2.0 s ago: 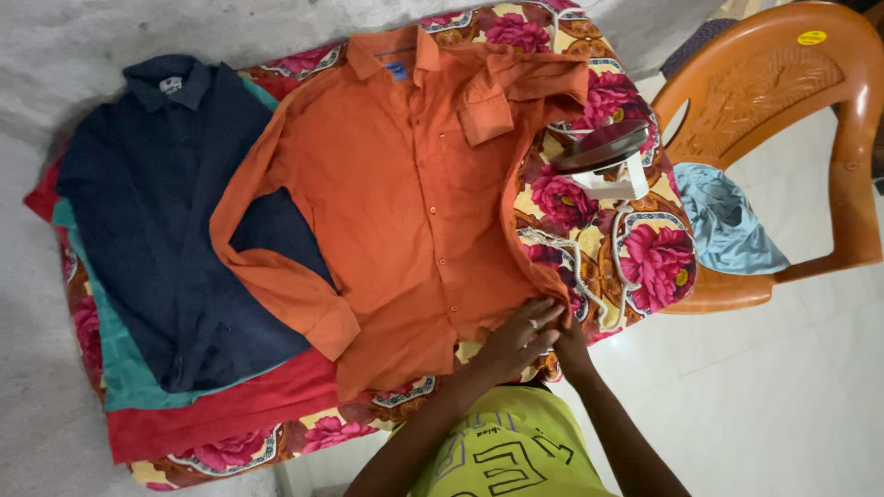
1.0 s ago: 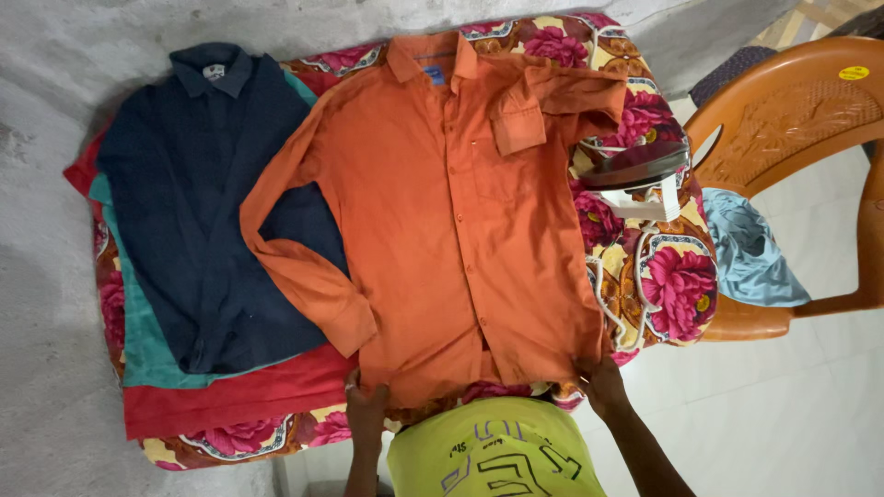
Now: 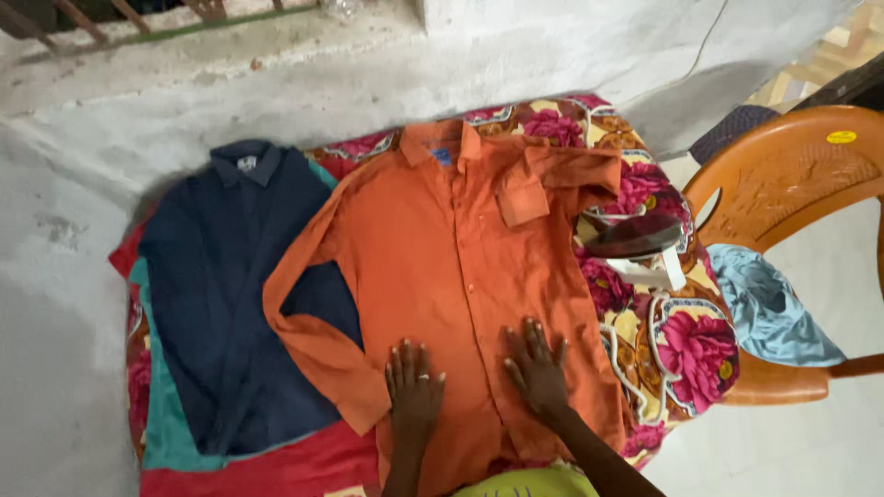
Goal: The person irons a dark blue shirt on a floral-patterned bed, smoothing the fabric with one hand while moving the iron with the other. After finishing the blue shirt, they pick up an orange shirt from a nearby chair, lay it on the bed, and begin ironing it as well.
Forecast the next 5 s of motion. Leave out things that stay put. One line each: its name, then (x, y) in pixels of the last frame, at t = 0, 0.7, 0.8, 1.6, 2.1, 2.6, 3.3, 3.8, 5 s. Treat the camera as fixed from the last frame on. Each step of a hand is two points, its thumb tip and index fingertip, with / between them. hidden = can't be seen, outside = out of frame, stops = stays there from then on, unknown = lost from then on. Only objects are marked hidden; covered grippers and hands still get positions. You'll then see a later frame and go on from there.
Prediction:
white corded clothes iron: (638, 248) (638, 248) (638, 248) (638, 248) (637, 255) (651, 251) (513, 229) (498, 222) (508, 222)
left hand: (440, 373)/(419, 345) (408, 194)/(385, 171) (387, 194)/(365, 171) (438, 243)/(422, 220) (512, 311)/(498, 277) (513, 311)/(501, 279) (467, 287)/(455, 260) (465, 272)/(458, 241) (463, 279)/(456, 247)
right hand: (507, 359)/(511, 326) (488, 193)/(502, 165) (501, 187)/(518, 162) (513, 255)/(530, 223) (644, 285)/(681, 275) (677, 240)/(698, 226) (506, 211)/(529, 191) (502, 218)/(520, 180) (508, 211)/(533, 177)

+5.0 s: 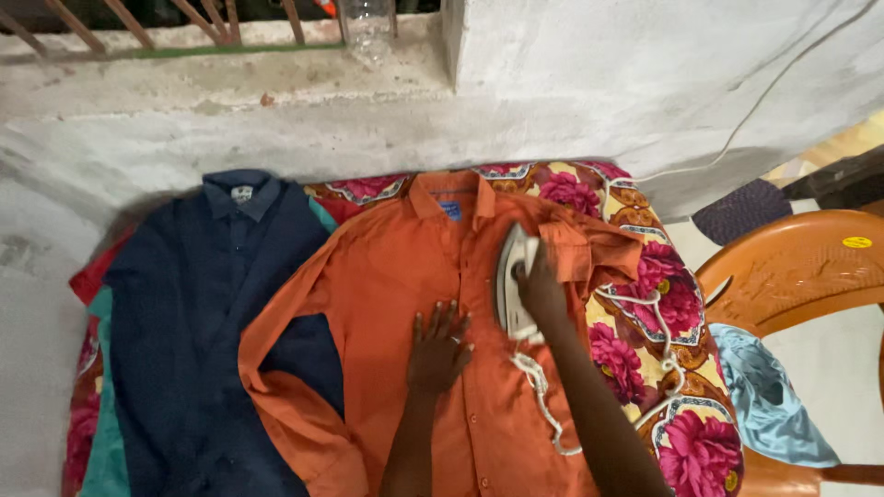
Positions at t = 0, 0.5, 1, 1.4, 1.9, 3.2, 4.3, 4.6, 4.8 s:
white corded clothes iron: (518, 286) (520, 379) (506, 347) (474, 360) (418, 280) (416, 339) (415, 286) (415, 319) (415, 348)
left hand: (470, 347)/(464, 312) (472, 349)/(462, 315) (410, 367)/(387, 337) (392, 340)/(373, 313) (371, 330)/(350, 311) (383, 323)/(372, 295) (383, 322)/(378, 294) stops
right hand: (519, 274)/(546, 242) (517, 366)/(547, 332) (506, 332)/(533, 302) (477, 353)/(499, 314) (417, 268)/(432, 231) (419, 336)/(438, 296) (416, 276)/(436, 242) (417, 316)/(438, 278) (418, 346)/(440, 304)

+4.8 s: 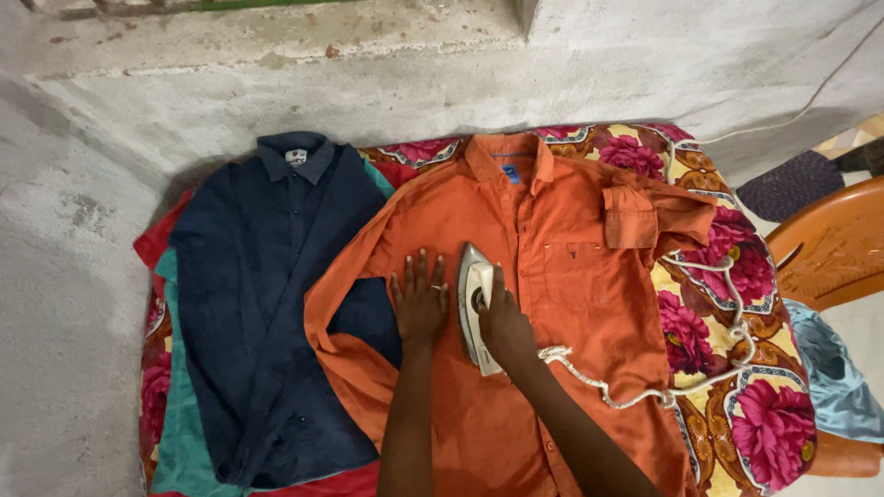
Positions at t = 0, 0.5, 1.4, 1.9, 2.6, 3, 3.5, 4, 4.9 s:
white corded clothes iron: (479, 308) (479, 297) (492, 337) (497, 397) (504, 420) (494, 370) (492, 448) (494, 412) (501, 375)
left hand: (445, 285)/(438, 256) (444, 284)/(437, 257) (462, 345)/(450, 315) (463, 347)/(451, 319) (454, 348)/(446, 322) (454, 350)/(448, 321) (454, 349)/(447, 322) (458, 351)/(448, 323) (468, 352)/(465, 323)
right hand: (480, 306)/(503, 265) (478, 287)/(502, 250) (493, 335)/(514, 289) (504, 401)/(516, 352) (510, 427)/(526, 373) (498, 367)/(515, 321) (496, 457)/(503, 401) (499, 414)/(510, 363) (507, 380)/(522, 331)

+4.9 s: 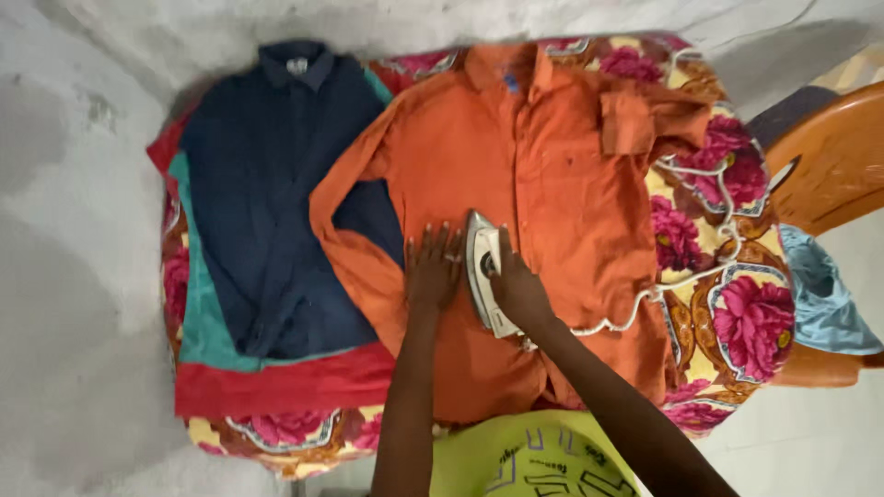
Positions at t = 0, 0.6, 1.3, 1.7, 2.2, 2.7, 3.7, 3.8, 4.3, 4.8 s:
white corded clothes iron: (488, 273) (558, 265) (558, 250) (563, 224) (562, 257) (562, 235) (574, 260) (580, 249) (585, 265) (606, 234)
left hand: (458, 259)/(456, 230) (524, 295)/(515, 260) (532, 278)/(521, 245) stops
right hand: (493, 279)/(509, 231) (564, 261)/(590, 216) (561, 246)/(593, 205) (569, 218)/(596, 176) (567, 260)/(593, 211) (568, 236)/(592, 186) (579, 263)/(605, 216) (585, 250)/(614, 205) (586, 264)/(622, 222) (608, 230)/(647, 187)

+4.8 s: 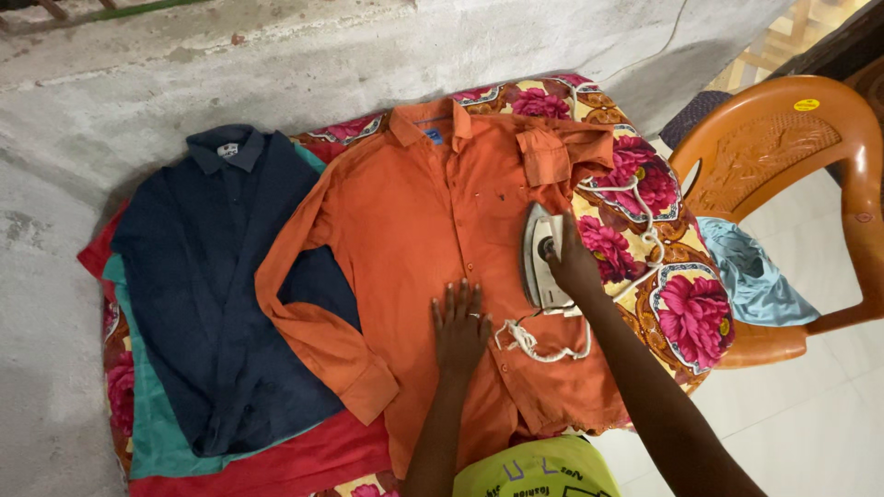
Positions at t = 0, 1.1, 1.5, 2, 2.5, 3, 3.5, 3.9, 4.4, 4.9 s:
white corded clothes iron: (547, 258) (514, 296) (504, 243) (499, 252) (503, 218) (509, 276) (506, 269) (508, 260) (518, 290) (516, 255)
right hand: (548, 254)/(573, 209) (520, 301)/(531, 251) (511, 241)/(519, 196) (510, 253)/(512, 206) (508, 211)/(519, 170) (520, 280)/(526, 232) (514, 270)/(514, 220) (511, 255)/(519, 210) (523, 290)/(532, 244) (521, 253)/(534, 207)

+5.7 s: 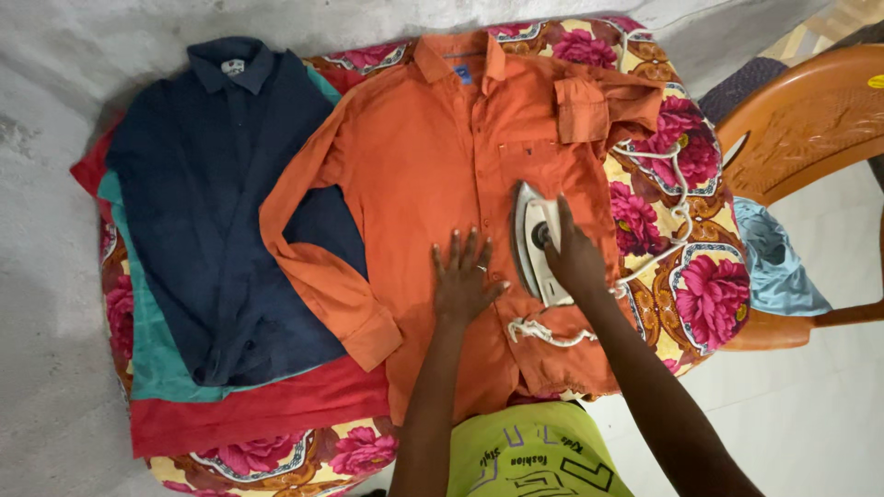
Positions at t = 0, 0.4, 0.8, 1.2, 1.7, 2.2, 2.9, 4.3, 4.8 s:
white corded clothes iron: (541, 244) (541, 267) (540, 242) (543, 253) (559, 265) (532, 256) (511, 173) (508, 150) (519, 230)
right hand: (547, 243)/(567, 194) (546, 271)/(568, 222) (545, 241)/(566, 195) (549, 253)/(573, 206) (566, 268)/(586, 218) (545, 257)/(553, 209) (516, 169)/(532, 116) (513, 138)/(533, 90) (524, 233)/(540, 180)

